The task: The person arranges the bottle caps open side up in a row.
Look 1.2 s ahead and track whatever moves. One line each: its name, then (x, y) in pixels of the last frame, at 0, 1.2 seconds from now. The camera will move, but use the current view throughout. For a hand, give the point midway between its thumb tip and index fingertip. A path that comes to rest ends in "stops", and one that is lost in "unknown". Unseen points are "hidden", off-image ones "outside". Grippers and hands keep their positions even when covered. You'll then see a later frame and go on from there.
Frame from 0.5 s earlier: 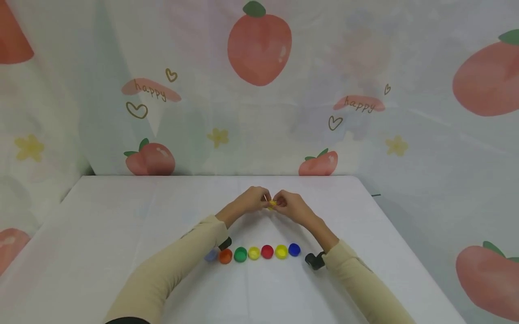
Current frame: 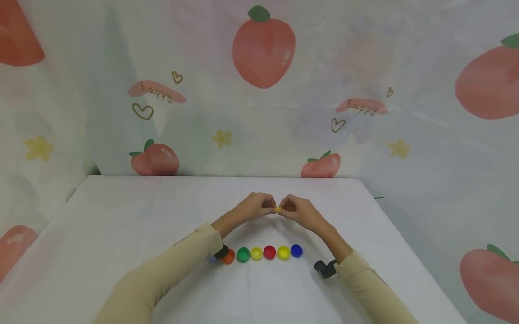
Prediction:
yellow bottle cap: (279, 210) (309, 242)
left hand: (284, 212) (287, 227)
right hand: (288, 211) (316, 243)

